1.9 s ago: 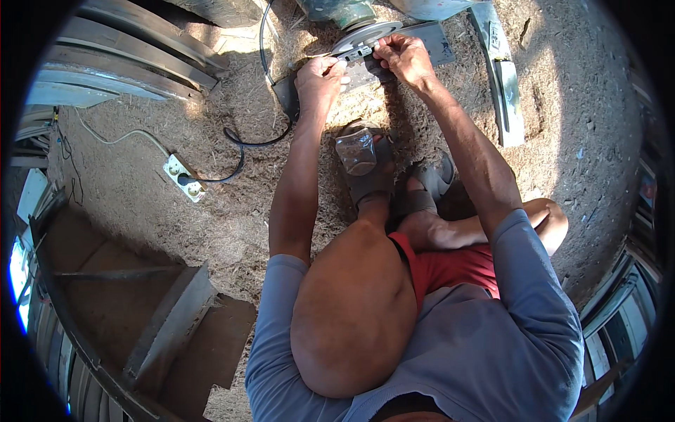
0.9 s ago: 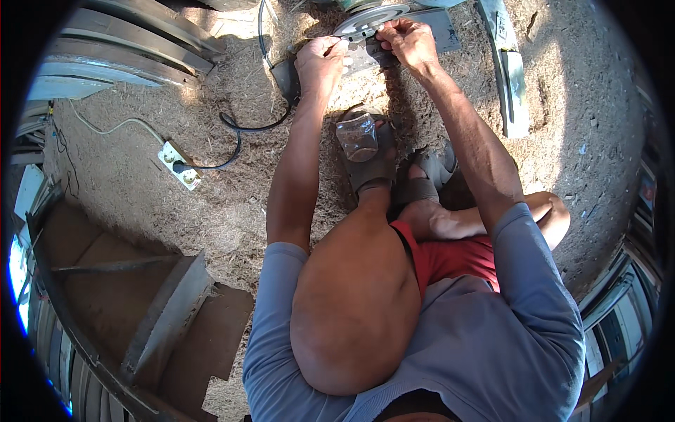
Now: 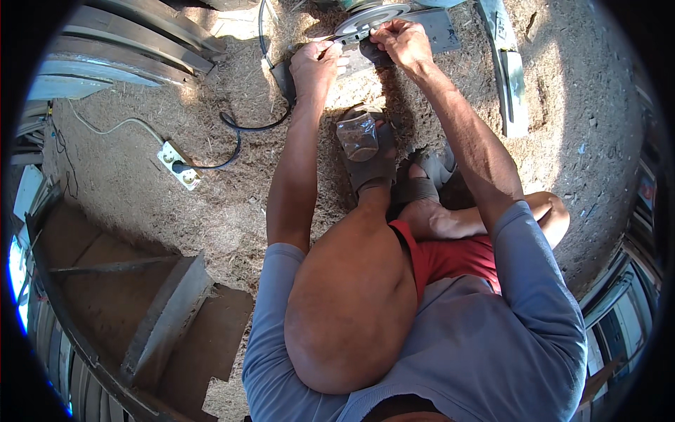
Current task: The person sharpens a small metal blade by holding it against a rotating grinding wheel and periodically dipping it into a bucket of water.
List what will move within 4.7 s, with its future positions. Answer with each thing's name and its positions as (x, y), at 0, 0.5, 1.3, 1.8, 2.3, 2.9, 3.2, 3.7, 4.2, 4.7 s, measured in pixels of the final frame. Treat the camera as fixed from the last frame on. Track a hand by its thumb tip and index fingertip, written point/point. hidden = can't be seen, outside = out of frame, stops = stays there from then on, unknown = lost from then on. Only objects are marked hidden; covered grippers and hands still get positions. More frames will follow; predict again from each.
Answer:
small slotted metal blade: (353, 37) (357, 35) (364, 33) (369, 32) (370, 31) (364, 33) (359, 36) (353, 36) stops
left hand: (339, 47)/(334, 44) (340, 46)/(337, 42) (348, 43)/(346, 41) (349, 43)/(348, 42) (354, 40)/(354, 42) (347, 42)/(345, 39) (344, 47)/(338, 44) (336, 47)/(333, 45) stops
right hand: (377, 35)/(375, 34) (377, 30)/(378, 30) (384, 26)/(385, 30) (388, 25)/(388, 28) (390, 25)/(391, 28) (384, 28)/(385, 30) (381, 31)/(381, 35) (376, 31)/(374, 32) stops

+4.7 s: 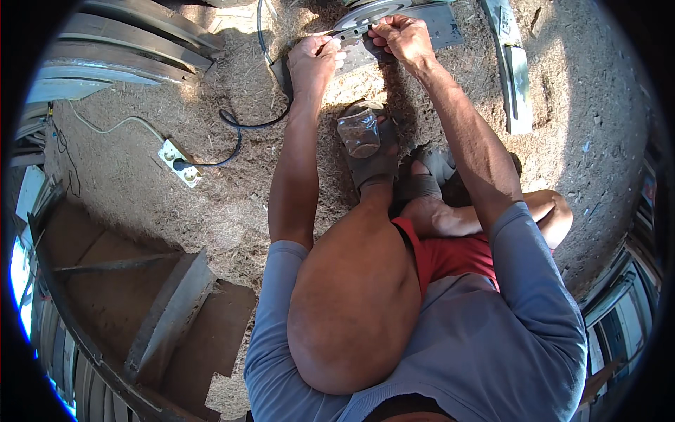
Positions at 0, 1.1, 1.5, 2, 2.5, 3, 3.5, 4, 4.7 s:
small slotted metal blade: (353, 32) (357, 30) (360, 29) (363, 28) (367, 27) (368, 27) (365, 26) (368, 54) (379, 90)
left hand: (334, 44)/(332, 39) (339, 40)/(336, 36) (342, 40)/(338, 36) (347, 38)/(342, 35) (349, 37)/(346, 37) (349, 37)/(347, 37) (347, 35)/(346, 38) (345, 55)/(346, 50) (348, 57)/(359, 63)
right hand: (375, 26)/(374, 27) (378, 22)/(379, 25) (381, 21)/(381, 25) (386, 20)/(385, 23) (391, 20)/(388, 23) (393, 20)/(390, 23) (388, 21)/(385, 23) (402, 53)/(397, 60) (394, 99)/(387, 100)

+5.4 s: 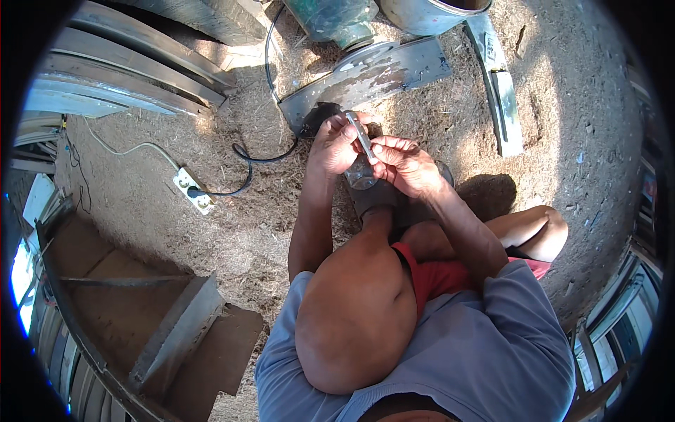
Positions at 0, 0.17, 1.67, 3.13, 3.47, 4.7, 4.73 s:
small slotted metal blade: (361, 136) (362, 136) (358, 134) (430, 120) (511, 133) (528, 138) (527, 136)
left hand: (349, 128)/(367, 120) (349, 128)/(367, 119) (356, 150)/(376, 131) (438, 158)/(428, 90) (521, 189)/(511, 98) (542, 165)/(519, 128) (540, 166)/(518, 126)
right hand: (380, 147)/(372, 146) (381, 146)/(372, 146) (374, 146)/(363, 136) (441, 140)/(434, 139) (521, 161)/(510, 158) (540, 152)/(529, 153) (538, 151)/(526, 151)

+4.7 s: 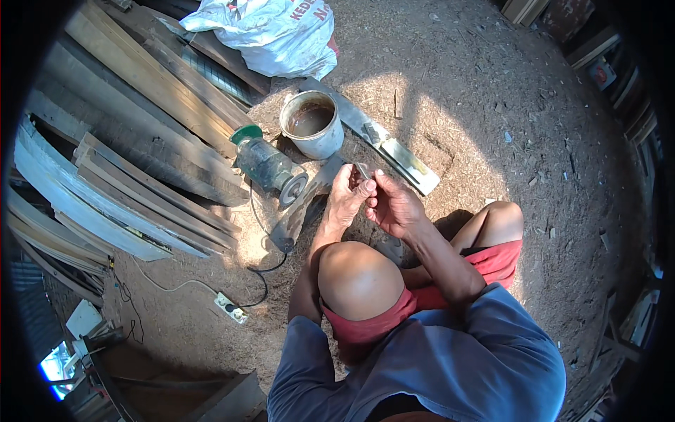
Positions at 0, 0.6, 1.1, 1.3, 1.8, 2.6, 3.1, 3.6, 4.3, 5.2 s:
small slotted metal blade: (363, 174) (341, 195) (341, 197) (340, 201) (339, 205) (313, 205) (307, 200) stops
left hand: (372, 182)/(368, 172) (334, 203)/(360, 189) (336, 204)/(356, 193) (322, 200)/(350, 192) (322, 206)/(320, 200) (307, 218)/(305, 219) (301, 211)/(299, 211) stops
right hand: (376, 175)/(370, 181) (356, 199)/(350, 199) (357, 201)/(346, 193) (355, 204)/(349, 204) (356, 200)/(349, 203) (321, 199)/(325, 199) (314, 190)/(317, 193) stops

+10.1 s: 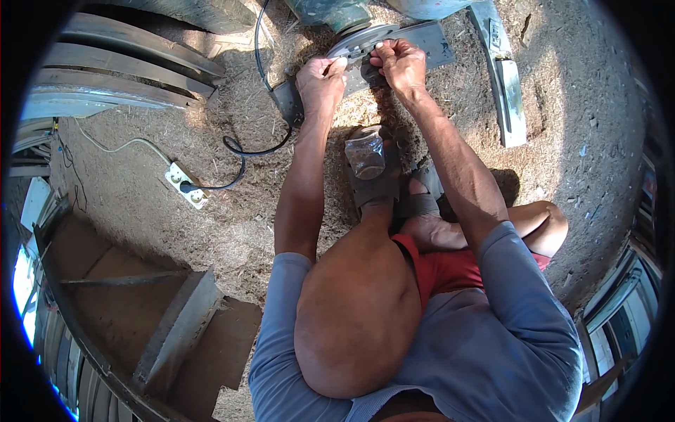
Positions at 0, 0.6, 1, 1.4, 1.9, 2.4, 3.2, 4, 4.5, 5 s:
small slotted metal blade: (359, 52) (354, 93) (360, 107) (369, 94) (355, 115) (350, 116) (350, 122) outside outside outside
left hand: (345, 60)/(339, 63) (324, 91)/(329, 83) (345, 96)/(341, 82) (370, 117)/(359, 90) (338, 128)/(374, 103) (343, 128)/(368, 114) (334, 117)/(363, 114) (312, 129)/(321, 109) (323, 152)/(338, 126) (325, 150)/(340, 124)
right hand: (380, 44)/(377, 50) (380, 94)/(377, 95) (371, 118)/(367, 116) (379, 110)/(375, 107) (373, 124)/(364, 121) (370, 128)/(358, 120) (367, 131)/(360, 131) outside outside outside

